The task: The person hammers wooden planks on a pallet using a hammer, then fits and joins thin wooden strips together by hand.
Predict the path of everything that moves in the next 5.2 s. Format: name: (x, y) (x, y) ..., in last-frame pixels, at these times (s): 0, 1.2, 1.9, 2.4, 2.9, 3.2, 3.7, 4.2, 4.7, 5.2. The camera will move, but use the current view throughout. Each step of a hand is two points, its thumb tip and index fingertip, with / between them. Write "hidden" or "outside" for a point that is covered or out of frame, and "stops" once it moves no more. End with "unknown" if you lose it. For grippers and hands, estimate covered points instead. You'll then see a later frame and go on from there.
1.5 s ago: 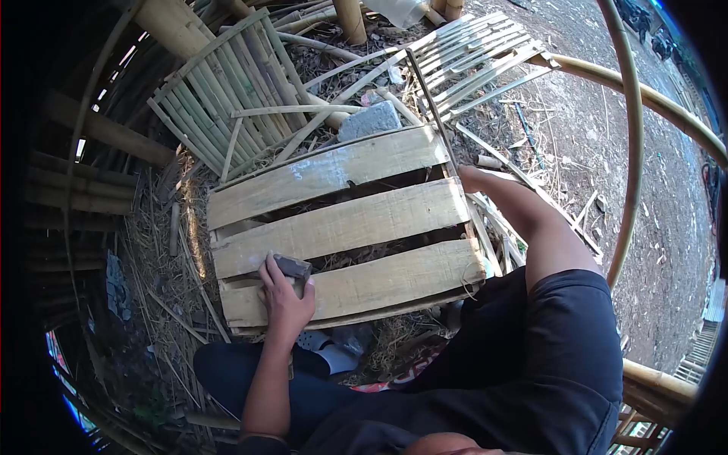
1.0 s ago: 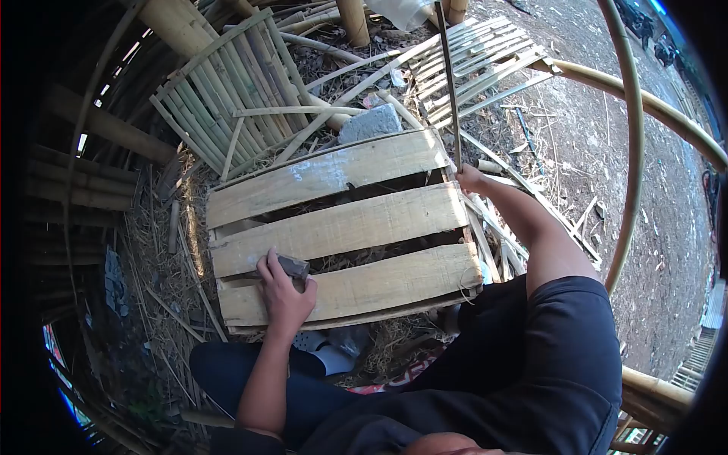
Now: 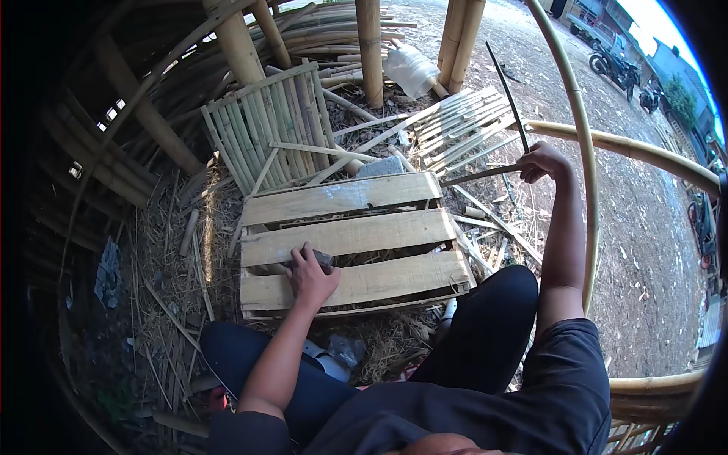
hammer with wooden handle: (317, 266) (290, 323) stops
thin bamboo strip: (480, 175) (240, 317) (245, 347) (248, 351) (250, 357) (251, 349) (231, 322) (205, 279) (202, 275) (206, 273)
thin bamboo strip with nails: (510, 100) (291, 251) (203, 246) (223, 273) (222, 308) (230, 313) (252, 344) (262, 243) (253, 226) (238, 205)
left hand: (332, 269)/(305, 243) (231, 306)/(224, 296) (219, 321)/(216, 316) (223, 323)/(220, 318) (230, 325)/(228, 320) (238, 318)/(235, 314) (245, 307)/(247, 293) (222, 312)/(222, 296) (219, 309)/(225, 303) (224, 302)/(203, 278)
right hand: (519, 160)/(522, 168) (313, 246)/(306, 300) (337, 329)/(272, 349) (339, 328)/(268, 365) (311, 397)/(276, 395) (299, 388)/(269, 384) (249, 355)/(201, 337) (284, 257)/(266, 230) (293, 223)/(250, 213) (281, 193)/(217, 192)

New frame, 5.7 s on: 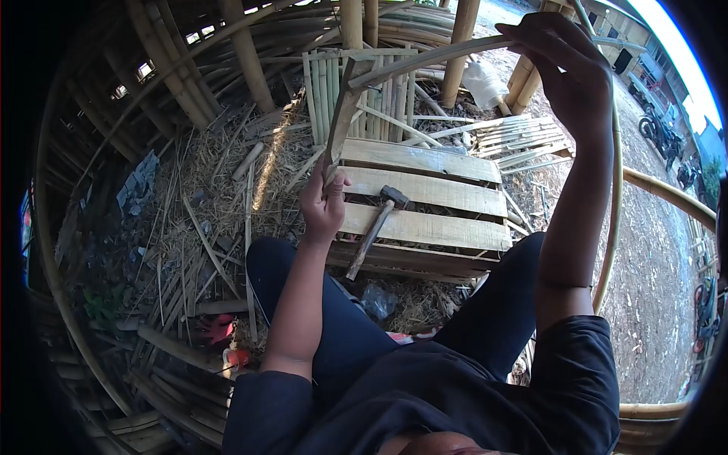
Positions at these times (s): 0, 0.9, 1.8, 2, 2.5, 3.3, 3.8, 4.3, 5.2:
thin bamboo strip: (337, 141) (345, 151) (381, 177) (387, 177) (387, 177) (386, 177) (419, 170) (408, 167) (416, 187)
thin bamboo strip with nails: (489, 43) (436, 128) (457, 152) (463, 154) (470, 148) (512, 156) (504, 182) (511, 175) (510, 183)
left hand: (340, 174)/(333, 151) (349, 178)/(344, 156) (372, 189)/(369, 164) (377, 189)/(375, 167) (376, 190)/(375, 167) (375, 191)/(373, 168) (453, 182)/(472, 164) (441, 191)/(456, 177) (449, 210)/(455, 204)
right hand: (522, 49)/(506, 28) (431, 134)/(431, 132) (447, 155)/(460, 138) (459, 153)/(470, 137) (454, 160)/(462, 157) (450, 169)/(469, 135) (467, 200)/(491, 171) (478, 205)/(479, 188) (473, 220)/(486, 202)

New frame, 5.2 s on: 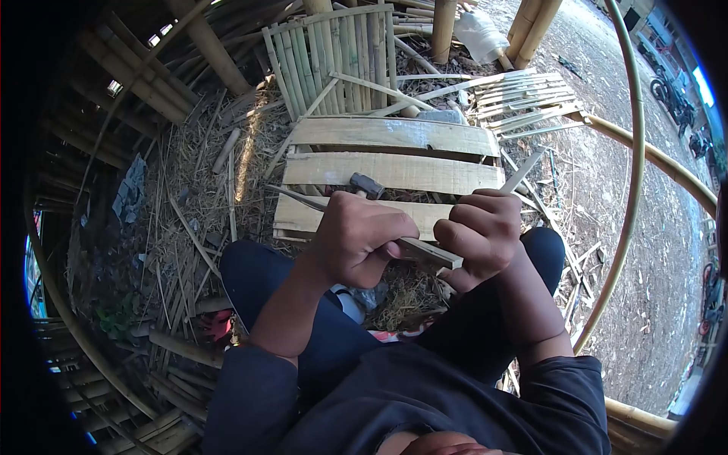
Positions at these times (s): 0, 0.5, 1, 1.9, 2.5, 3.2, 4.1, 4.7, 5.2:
thin bamboo strip: (347, 218) (355, 219) (353, 214) (344, 217) (333, 201) (327, 203) (323, 199) (328, 189) (331, 196)
thin bamboo strip with nails: (491, 205) (492, 199) (477, 212) (467, 219) (472, 219) (459, 234) (449, 243) (467, 204) (471, 219)
left hand: (396, 247)/(405, 238) (390, 244)/(408, 236) (390, 225)/(405, 220) (397, 245)/(397, 231) (380, 215)/(396, 206) (411, 229)/(385, 203) (406, 224)/(388, 180) (389, 200)/(397, 184) (391, 200)/(396, 180)
right hand: (431, 261)/(451, 236) (420, 266)/(446, 238) (409, 246)/(432, 219) (415, 249)/(414, 231) (405, 239)/(427, 221) (402, 237)/(416, 229) (395, 234)/(414, 229) (411, 212)/(431, 204) (406, 226)/(416, 206)

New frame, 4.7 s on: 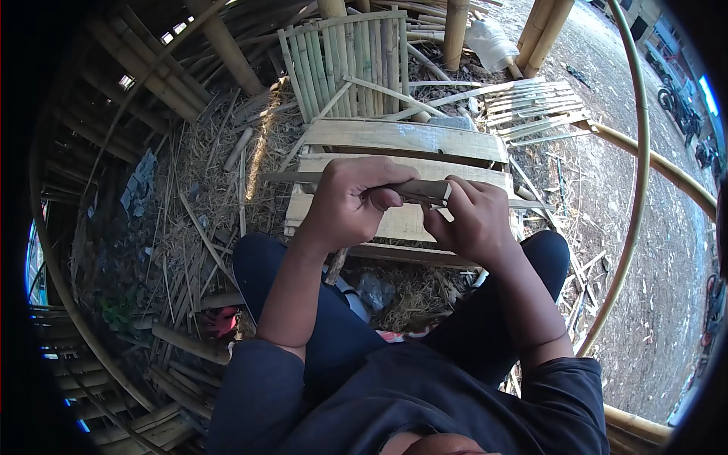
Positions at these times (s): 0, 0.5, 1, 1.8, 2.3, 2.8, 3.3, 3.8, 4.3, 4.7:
thin bamboo strip: (347, 183) (350, 189) (369, 205) (346, 163) (346, 182) (360, 187) (356, 176) (342, 166) (352, 182) (347, 173)
thin bamboo strip with nails: (478, 202) (481, 216) (493, 209) (486, 210) (466, 193) (474, 199) (472, 192) (476, 193) (478, 197) (475, 203)
left hand: (405, 195)/(413, 180) (407, 195)/(412, 176) (427, 185)/(415, 188) (387, 142)/(377, 138) (417, 181)/(400, 154) (422, 173)/(411, 165) (406, 169)/(401, 154) (390, 163)/(398, 141) (416, 168)/(398, 154) (406, 176)/(398, 154)
right hand: (424, 209)/(444, 202) (420, 221)/(429, 203) (436, 206)/(455, 199) (419, 214)/(437, 205) (437, 186)/(436, 169) (435, 180)/(435, 160) (434, 180)/(431, 161) (433, 180)/(434, 154) (428, 184)/(426, 157) (416, 195)/(423, 175)

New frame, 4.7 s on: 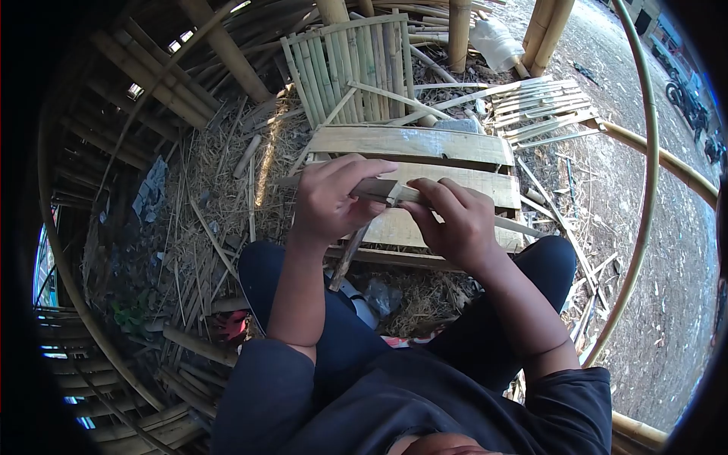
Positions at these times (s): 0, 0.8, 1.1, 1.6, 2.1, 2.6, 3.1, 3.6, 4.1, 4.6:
thin bamboo strip: (336, 185) (294, 177) (337, 190) (343, 198) (343, 199) (350, 192) (349, 188) (358, 199) (351, 207) (356, 203)
thin bamboo strip with nails: (469, 212) (485, 193) (482, 192) (463, 210) (461, 216) (458, 221) (454, 220) (453, 223) (450, 228) (447, 230)
left hand: (393, 187)/(387, 164) (343, 168)/(333, 154) (396, 183)/(392, 160) (413, 221)/(410, 166) (403, 209)/(385, 183) (397, 207)/(376, 185) (395, 219)/(375, 191) (390, 208)/(389, 207) (378, 240)/(374, 215) (387, 227)/(378, 210)
right hand: (409, 204)/(415, 184) (440, 181)/(439, 155) (445, 178)/(437, 164) (419, 206)/(425, 194) (408, 210)/(431, 209) (403, 209)/(427, 209) (401, 216)/(421, 216) (400, 216)/(420, 217) (397, 228)/(411, 222) (398, 226)/(415, 222)

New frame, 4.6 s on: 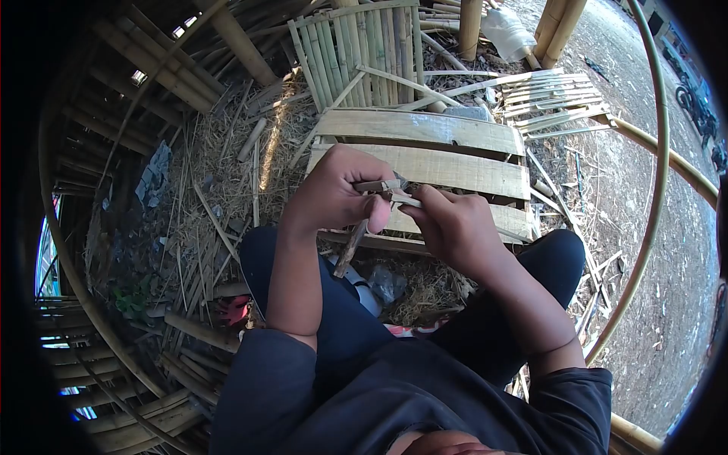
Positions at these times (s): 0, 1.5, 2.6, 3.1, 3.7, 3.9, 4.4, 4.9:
thin bamboo strip: (366, 187) (234, 162) (317, 182) (327, 158) stops
thin bamboo strip with nails: (461, 218) (476, 200) (485, 121) (513, 148) (513, 152) (516, 148) (521, 150) (521, 159)
left hand: (399, 212)/(388, 195) (154, 207)/(130, 176) (384, 153)/(403, 128) (393, 156)/(405, 146) (395, 158)/(407, 153) stops
right hand: (409, 212)/(427, 208) (432, 181)/(433, 168) (459, 105)/(460, 112) (435, 138)/(436, 138) (430, 155)/(433, 154) (429, 157)/(433, 155) (423, 156)/(433, 158) (421, 155)/(431, 158)

